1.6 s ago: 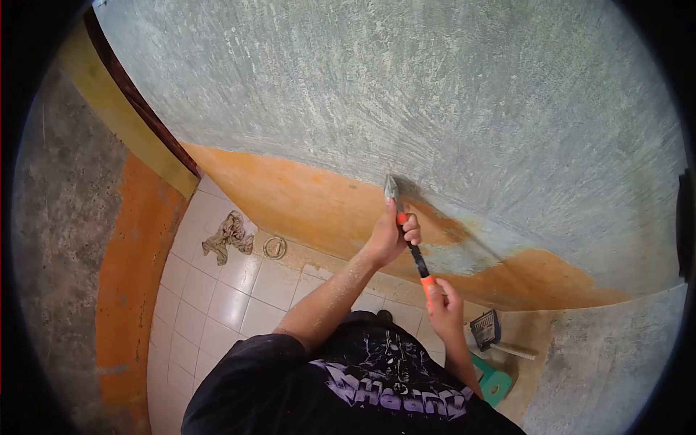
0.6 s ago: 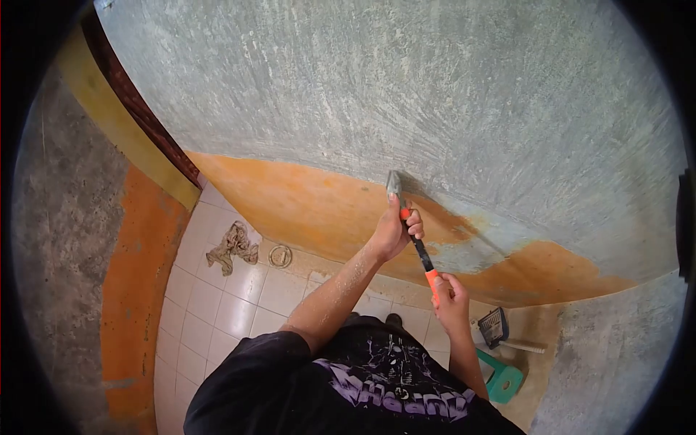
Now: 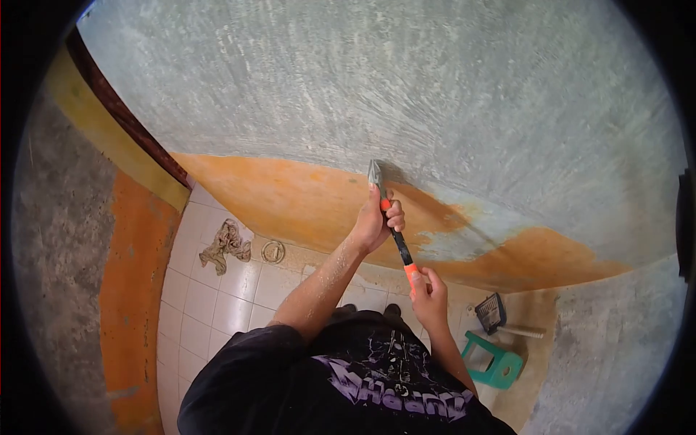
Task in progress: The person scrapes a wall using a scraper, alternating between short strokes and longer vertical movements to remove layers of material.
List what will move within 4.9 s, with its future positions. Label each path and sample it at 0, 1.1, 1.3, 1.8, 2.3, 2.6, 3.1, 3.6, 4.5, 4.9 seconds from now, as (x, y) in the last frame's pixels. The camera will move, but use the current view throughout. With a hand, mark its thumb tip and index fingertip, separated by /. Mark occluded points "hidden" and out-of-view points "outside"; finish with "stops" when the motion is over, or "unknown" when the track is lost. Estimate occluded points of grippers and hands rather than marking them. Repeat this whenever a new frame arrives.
orange and black scraper: (396, 234) (371, 225) (371, 223) (351, 218) (368, 222) (345, 214) (363, 222) (408, 246) (445, 246) (393, 228)
left hand: (369, 183)/(390, 198) (339, 178)/(363, 190) (336, 174)/(359, 187) (317, 171)/(339, 182) (336, 175)/(359, 188) (309, 170)/(330, 180) (333, 174)/(354, 187) (385, 193)/(400, 211) (422, 199)/(438, 215) (359, 184)/(380, 192)
right hand: (415, 273)/(413, 273) (395, 261)/(397, 260) (393, 259)/(396, 260) (379, 251)/(382, 254) (395, 257)/(393, 262) (373, 247)/(373, 254) (387, 261)/(384, 266) (426, 281)/(417, 286) (461, 275)/(450, 280) (416, 261)/(406, 264)

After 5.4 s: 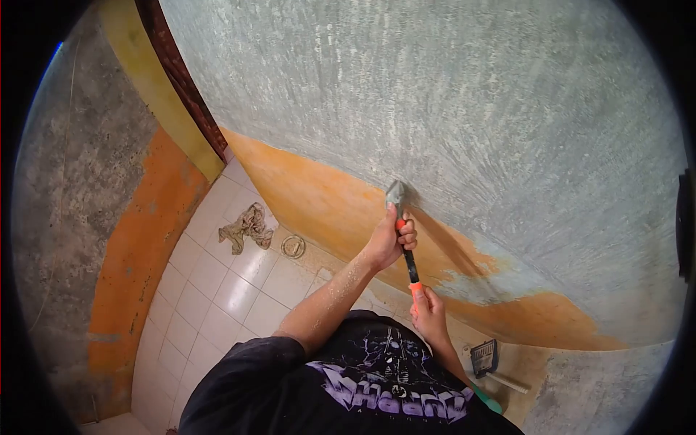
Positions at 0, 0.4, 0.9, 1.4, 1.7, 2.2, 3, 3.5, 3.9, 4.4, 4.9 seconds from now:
orange and black scraper: (408, 253) (405, 254) (392, 248) (399, 252) (400, 252) (397, 251) (385, 243) (379, 240) (381, 243) (371, 240) (369, 235)
left hand: (390, 202)/(405, 219) (386, 200)/(401, 218) (377, 195)/(390, 213) (385, 199)/(399, 218) (387, 199)/(401, 220) (382, 198)/(396, 219) (368, 190)/(384, 210) (364, 189)/(379, 210) (368, 192)/(382, 213) (359, 187)/(372, 207) (354, 183)/(367, 204)
right hand: (419, 290)/(411, 290) (412, 294)/(405, 294) (401, 290)/(395, 288) (407, 292)/(399, 292) (408, 294)/(400, 294) (407, 291)/(400, 291) (394, 284)/(390, 283) (389, 282)/(385, 283) (390, 284)/(387, 284) (378, 279)/(375, 280) (379, 276)/(375, 277)

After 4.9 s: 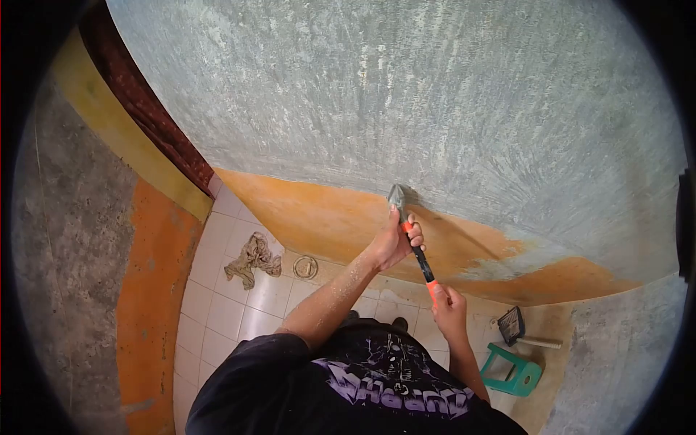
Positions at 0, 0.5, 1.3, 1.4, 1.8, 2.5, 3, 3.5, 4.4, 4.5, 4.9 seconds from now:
orange and black scraper: (419, 253) (407, 249) (411, 252) (410, 252) (396, 245) (410, 251) (412, 258) (406, 251) (408, 252) (406, 253) (402, 253)
left hand: (393, 206)/(412, 224) (378, 199)/(398, 218) (382, 202)/(403, 221) (384, 202)/(404, 222) (365, 196)/(387, 215) (384, 202)/(404, 222) (392, 206)/(410, 227) (379, 202)/(399, 222) (384, 203)/(404, 223) (380, 204)/(401, 224) (379, 203)/(399, 223)
right hand: (437, 288)/(430, 290) (426, 283)/(422, 286) (428, 287)/(427, 288) (428, 288)/(426, 290) (415, 281)/(414, 284) (427, 287)/(424, 291) (423, 293)/(418, 297) (422, 285)/(417, 290) (424, 287)/(418, 294) (420, 287)/(418, 294) (417, 287)/(412, 297)

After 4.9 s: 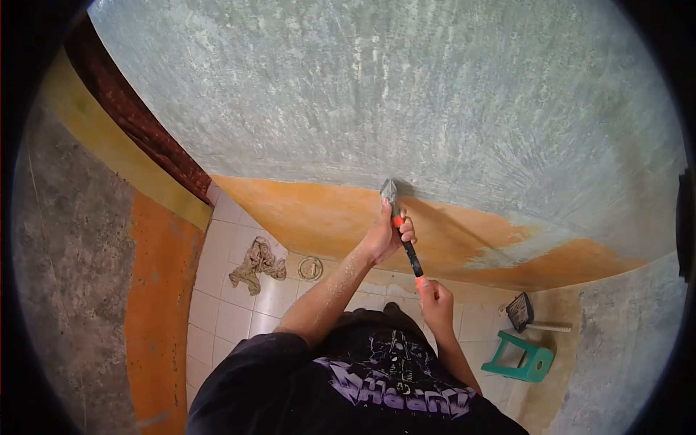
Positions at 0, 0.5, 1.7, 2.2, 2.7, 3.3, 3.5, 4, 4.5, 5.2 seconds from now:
orange and black scraper: (408, 247) (393, 239) (400, 242) (384, 236) (375, 235) (422, 251) (434, 251) (437, 250) (428, 247) (419, 243)
left hand: (381, 198)/(403, 217) (361, 192)/(384, 208) (367, 195)/(390, 211) (349, 191)/(374, 205) (340, 190)/(362, 204) (396, 204)/(415, 218) (408, 206)/(427, 221) (412, 204)/(430, 219) (399, 204)/(420, 218) (385, 200)/(408, 211)
right hand: (426, 280)/(421, 291) (416, 273)/(412, 280) (424, 274)/(420, 281) (408, 269)/(406, 275) (398, 269)/(394, 273) (445, 283)/(435, 286) (456, 282)/(445, 287) (456, 279)/(447, 284) (448, 279)/(440, 283) (441, 272)/(434, 276)

